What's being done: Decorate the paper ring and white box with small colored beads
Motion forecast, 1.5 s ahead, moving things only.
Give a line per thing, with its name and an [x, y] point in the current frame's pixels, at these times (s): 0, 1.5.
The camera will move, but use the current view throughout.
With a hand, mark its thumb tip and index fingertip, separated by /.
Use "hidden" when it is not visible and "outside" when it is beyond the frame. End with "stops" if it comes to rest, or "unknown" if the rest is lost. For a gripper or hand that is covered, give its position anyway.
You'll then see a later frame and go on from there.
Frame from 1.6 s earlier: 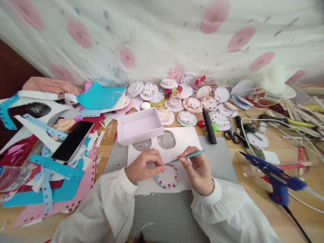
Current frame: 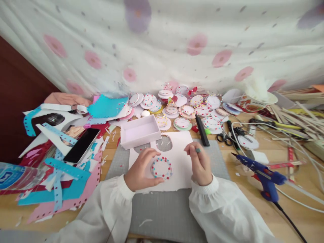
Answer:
teal tweezers: [197, 150] [174, 166]
left hand: [163, 180]/[162, 155] [163, 176]/[159, 162]
right hand: [191, 148]/[184, 152] [169, 162]/[169, 167]

